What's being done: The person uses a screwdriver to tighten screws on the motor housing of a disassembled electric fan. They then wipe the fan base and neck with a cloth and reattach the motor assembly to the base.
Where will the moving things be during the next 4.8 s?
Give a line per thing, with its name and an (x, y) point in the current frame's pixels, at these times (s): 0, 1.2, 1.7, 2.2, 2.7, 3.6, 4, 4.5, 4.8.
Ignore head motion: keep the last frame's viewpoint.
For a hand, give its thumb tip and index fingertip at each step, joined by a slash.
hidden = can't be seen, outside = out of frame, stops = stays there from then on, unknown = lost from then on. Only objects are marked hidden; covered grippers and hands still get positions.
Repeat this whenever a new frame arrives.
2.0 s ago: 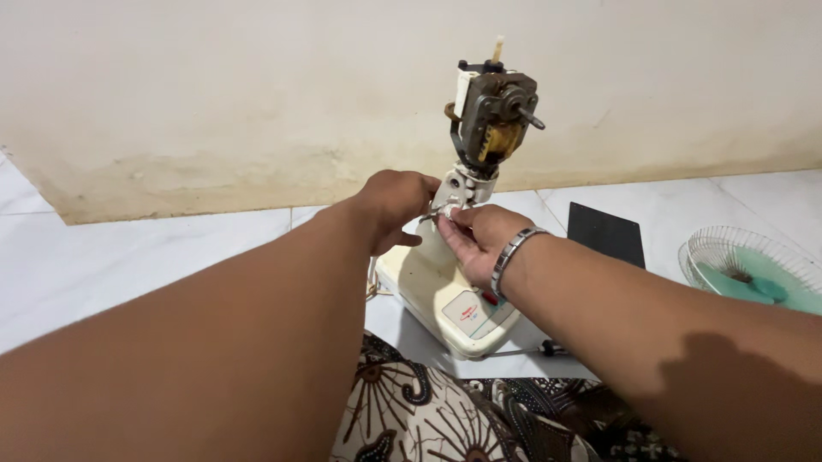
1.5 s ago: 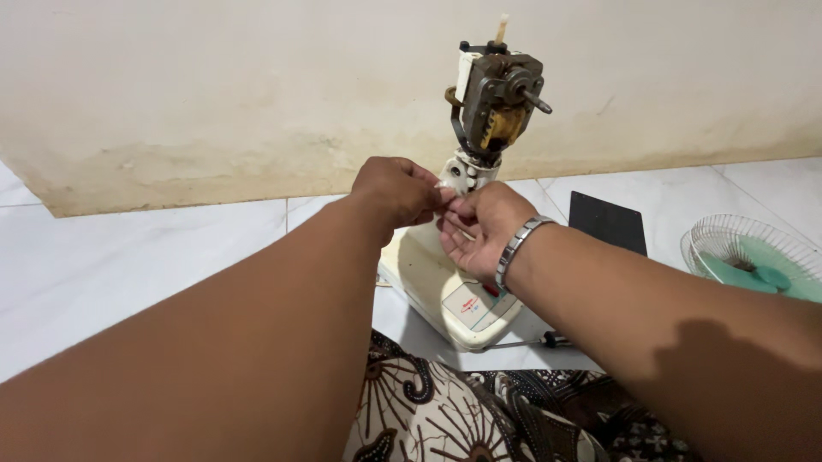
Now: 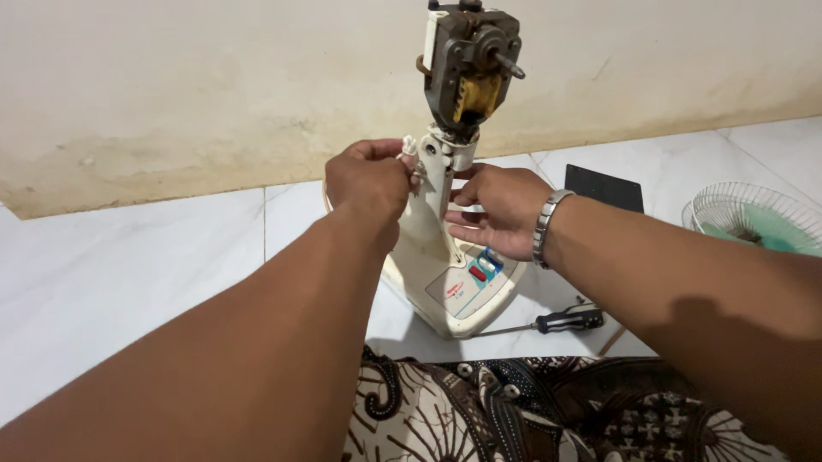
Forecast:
white electric fan with exposed motor: (434, 180) (435, 179) (431, 173) (433, 177) (433, 175) (437, 171) (430, 170) (451, 161) (486, 160)
small crumpled white cloth: (410, 157) (418, 229) (423, 223) (419, 180) (416, 218) (482, 188) (509, 176) (537, 166) (557, 150)
left hand: (407, 163)/(409, 154) (408, 232)/(399, 233) (407, 240)/(398, 237) (398, 171)/(400, 171) (401, 200)/(393, 208) (425, 188)/(410, 185) (442, 193)/(413, 165) (469, 176)/(422, 168) (506, 178)/(447, 164)
right hand: (459, 202)/(445, 182) (462, 202)/(445, 181) (460, 199)/(443, 177) (456, 201)/(442, 181) (454, 201)/(440, 183) (481, 176)/(474, 180) (506, 166)/(498, 172) (541, 150)/(530, 153) (558, 154)/(552, 148)

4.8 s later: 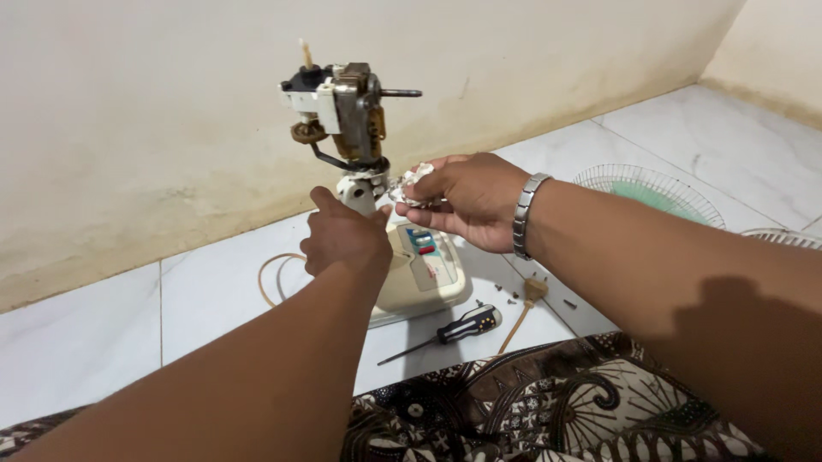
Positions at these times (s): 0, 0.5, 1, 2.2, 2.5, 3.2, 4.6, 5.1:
white electric fan with exposed motor: (361, 201) (376, 203) (385, 199) (387, 204) (395, 207) (403, 212) (395, 202) (393, 208)
small crumpled white cloth: (411, 185) (417, 189) (433, 180) (425, 129) (419, 135) (436, 129) (412, 96) (343, 89)
left hand: (388, 213)/(332, 209) (397, 224)/(360, 209) (417, 218)/(368, 211) (372, 169)/(324, 106) (380, 169)/(335, 104) (393, 173)/(343, 121) (371, 141)/(331, 120) (326, 79)/(332, 80)
right hand: (410, 189)/(409, 183) (427, 178)/(424, 176) (433, 181)/(431, 177) (424, 119)/(440, 118) (419, 122)/(430, 126) (440, 124)/(449, 121) (416, 76)/(420, 81) (349, 79)/(350, 83)

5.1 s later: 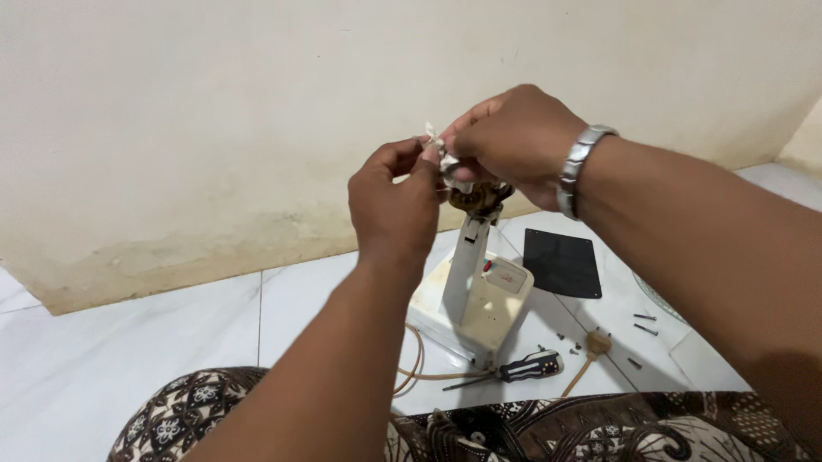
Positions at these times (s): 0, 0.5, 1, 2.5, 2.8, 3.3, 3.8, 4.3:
small crumpled white cloth: (442, 151) (446, 148) (421, 160) (441, 163) (444, 146) (449, 150) (450, 144) (443, 157)
left hand: (432, 145)/(434, 144) (437, 154)/(428, 145) (423, 159)/(410, 151) (437, 168)/(431, 160) (441, 151)/(432, 146) (445, 155)/(434, 151) (442, 150)/(428, 151) (432, 165)/(423, 163)
right hand: (448, 145)/(446, 146) (459, 146)/(456, 145) (483, 151)/(472, 145) (469, 177)/(467, 176) stops

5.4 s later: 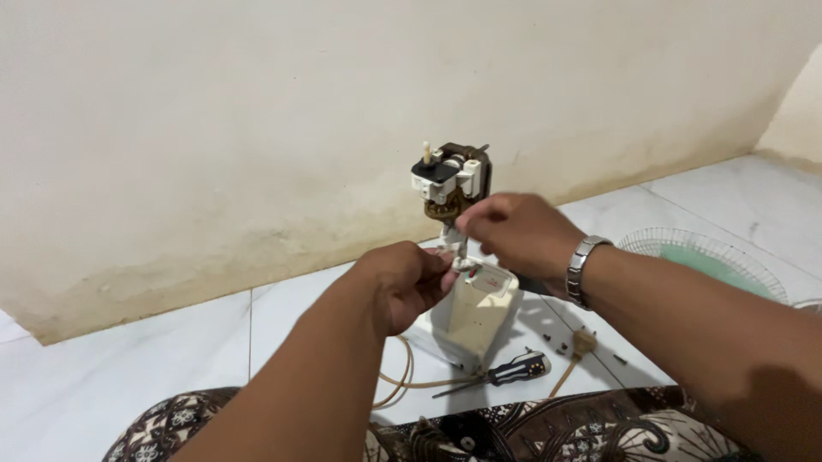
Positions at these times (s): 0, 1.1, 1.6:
small crumpled white cloth: (460, 262) (503, 248) (479, 183)
left hand: (441, 259)/(446, 258) (473, 257)/(468, 277) (459, 274)/(426, 272)
right hand: (467, 229)/(463, 232) (502, 247)/(500, 241) (482, 189)/(484, 177)

